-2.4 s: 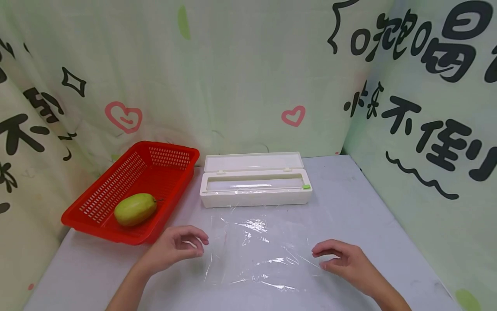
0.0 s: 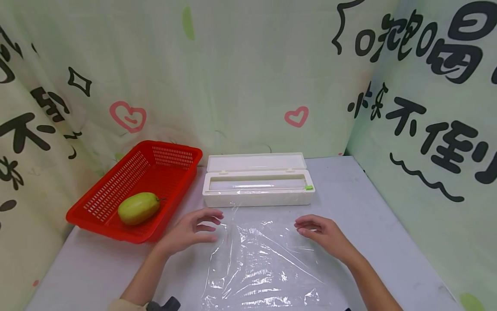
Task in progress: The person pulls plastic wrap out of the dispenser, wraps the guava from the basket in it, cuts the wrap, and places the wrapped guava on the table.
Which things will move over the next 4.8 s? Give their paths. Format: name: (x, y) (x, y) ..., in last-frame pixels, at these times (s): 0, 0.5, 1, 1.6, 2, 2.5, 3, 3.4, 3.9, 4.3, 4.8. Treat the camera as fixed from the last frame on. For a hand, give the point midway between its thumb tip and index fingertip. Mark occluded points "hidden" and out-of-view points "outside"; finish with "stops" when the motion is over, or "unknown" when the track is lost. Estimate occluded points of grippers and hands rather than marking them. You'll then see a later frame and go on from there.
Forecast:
clear plastic wrap sheet: (262, 261) (263, 261) (263, 260) (261, 260) (262, 256) (261, 253) (261, 249) stops
left hand: (227, 224) (231, 222) (234, 223) (232, 223) (230, 222) (228, 218) (226, 215) (225, 213) (224, 213) stops
right hand: (302, 225) (299, 224) (296, 223) (297, 220) (300, 218) (302, 214) (305, 210) (306, 209) (308, 208) (312, 207) (318, 198)

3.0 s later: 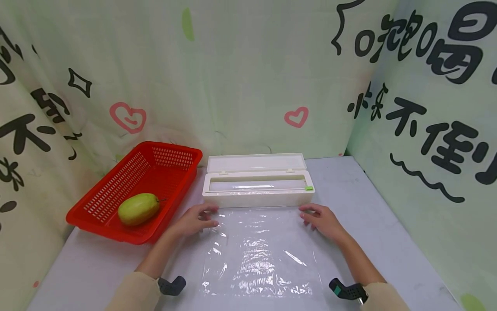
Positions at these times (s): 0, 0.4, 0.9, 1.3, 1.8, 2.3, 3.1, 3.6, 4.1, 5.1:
left hand: (226, 215) (225, 214) (224, 214) (224, 214) (223, 210) (222, 207) (213, 202) (208, 200) (205, 200) (191, 197)
right hand: (305, 211) (306, 210) (308, 209) (312, 207) (318, 199) (321, 191) (316, 185) (314, 183) stops

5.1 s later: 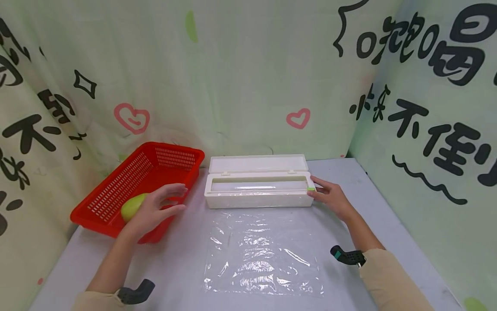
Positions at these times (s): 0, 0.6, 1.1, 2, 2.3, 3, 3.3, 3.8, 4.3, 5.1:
left hand: (193, 197) (186, 195) (182, 194) (174, 193) (173, 193) (169, 193) (168, 194) (163, 194) (161, 194) (160, 198)

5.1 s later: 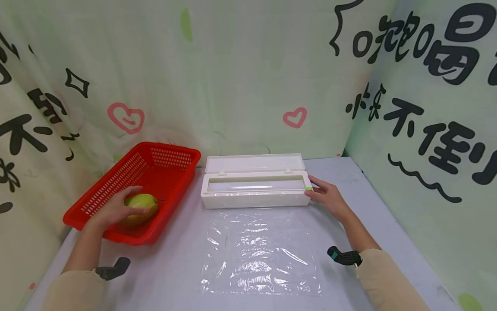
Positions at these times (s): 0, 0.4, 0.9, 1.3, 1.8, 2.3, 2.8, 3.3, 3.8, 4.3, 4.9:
green guava: (137, 210) (139, 210) (139, 210) (139, 209) (138, 208) (138, 206) (138, 204) (139, 201) (143, 198) (149, 196) (156, 194)
left hand: (155, 198) (156, 200) (155, 202) (156, 204) (155, 203) (155, 200) (154, 198) (154, 195) (156, 193) (161, 191) (167, 191)

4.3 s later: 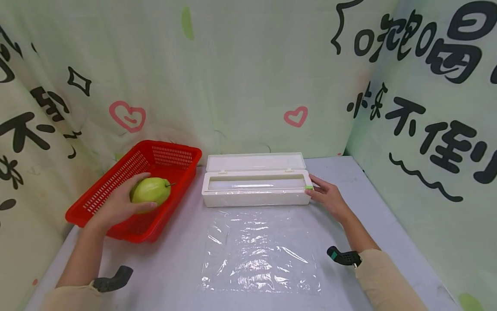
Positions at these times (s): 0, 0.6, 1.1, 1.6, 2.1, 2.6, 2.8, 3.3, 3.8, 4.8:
green guava: (151, 194) (157, 192) (162, 193) (174, 194) (187, 199) (197, 200) (201, 201) (211, 202) (220, 205) (238, 209)
left hand: (163, 189) (169, 189) (174, 190) (186, 193) (199, 197) (208, 199) (212, 199) (222, 200) (231, 202) (247, 207)

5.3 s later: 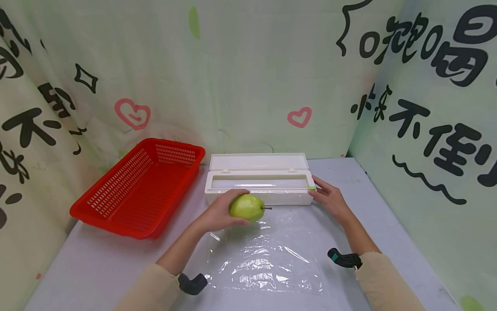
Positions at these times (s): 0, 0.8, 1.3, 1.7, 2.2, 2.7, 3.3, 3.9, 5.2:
green guava: (246, 208) (256, 210) (260, 210) (262, 211) (262, 212) (262, 211) (263, 210) (264, 212) (261, 215)
left hand: (256, 206) (265, 208) (269, 208) (271, 209) (272, 210) (272, 209) (271, 208) (270, 207) (258, 212)
right hand: (315, 182) (315, 181) (316, 181) (316, 182) (315, 181) (316, 182) (315, 182) (316, 184) (320, 194)

